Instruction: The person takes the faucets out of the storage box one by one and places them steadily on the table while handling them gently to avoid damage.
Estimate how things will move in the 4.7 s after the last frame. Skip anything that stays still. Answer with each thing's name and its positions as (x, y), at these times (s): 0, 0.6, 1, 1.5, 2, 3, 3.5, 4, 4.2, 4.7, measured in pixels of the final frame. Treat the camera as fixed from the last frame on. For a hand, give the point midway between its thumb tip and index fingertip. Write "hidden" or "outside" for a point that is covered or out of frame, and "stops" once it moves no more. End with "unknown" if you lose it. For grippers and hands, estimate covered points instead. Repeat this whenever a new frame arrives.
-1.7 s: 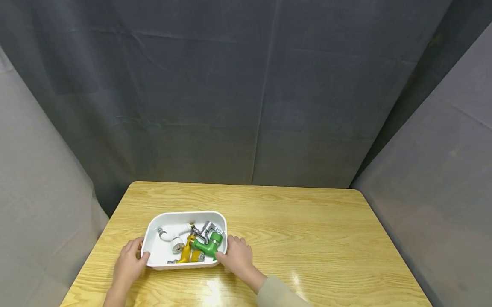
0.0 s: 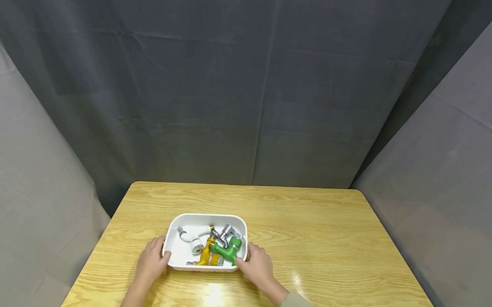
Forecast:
right hand: (250, 256) (249, 256) (250, 256) (252, 247) (248, 230) (229, 238) (230, 240) (231, 244) stops

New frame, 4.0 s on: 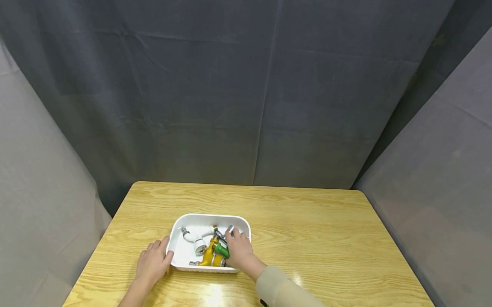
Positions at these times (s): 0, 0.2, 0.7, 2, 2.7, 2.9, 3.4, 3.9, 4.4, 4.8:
green faucet: (231, 252) (231, 252) (231, 251) (232, 245) (240, 230) (246, 226) (267, 224) (272, 231) (273, 237) (272, 238)
right hand: (235, 245) (235, 245) (236, 245) (238, 238) (247, 224) (254, 221) (272, 219) (278, 228) (278, 232) (277, 232)

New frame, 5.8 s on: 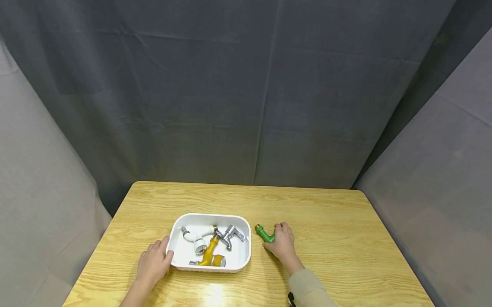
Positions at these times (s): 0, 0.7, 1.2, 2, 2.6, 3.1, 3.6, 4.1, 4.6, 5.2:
right hand: (276, 231) (265, 213) (248, 216) (232, 227) (232, 231) (233, 233) (235, 234) stops

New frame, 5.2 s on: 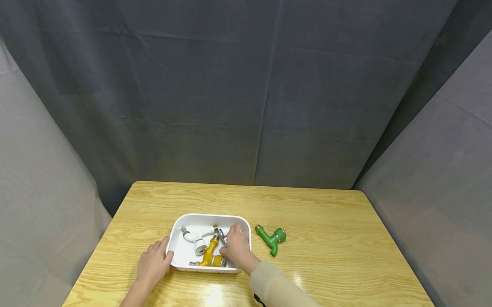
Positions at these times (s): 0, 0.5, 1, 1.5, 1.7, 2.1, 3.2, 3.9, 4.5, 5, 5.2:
chrome faucet: (227, 235) (228, 229) (235, 221) (255, 215) (266, 214) (286, 214) (304, 234) stops
right hand: (236, 236) (237, 229) (243, 221) (263, 214) (273, 213) (292, 215) (309, 233) (309, 235) (310, 235) (307, 230) (304, 223)

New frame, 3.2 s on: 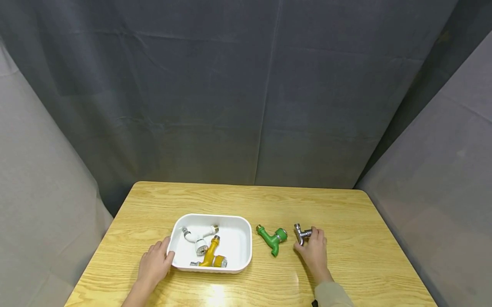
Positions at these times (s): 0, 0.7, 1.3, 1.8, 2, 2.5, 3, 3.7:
right hand: (310, 233) (311, 235) (311, 235) (309, 230) (306, 223) (284, 214) (260, 212) (230, 220)

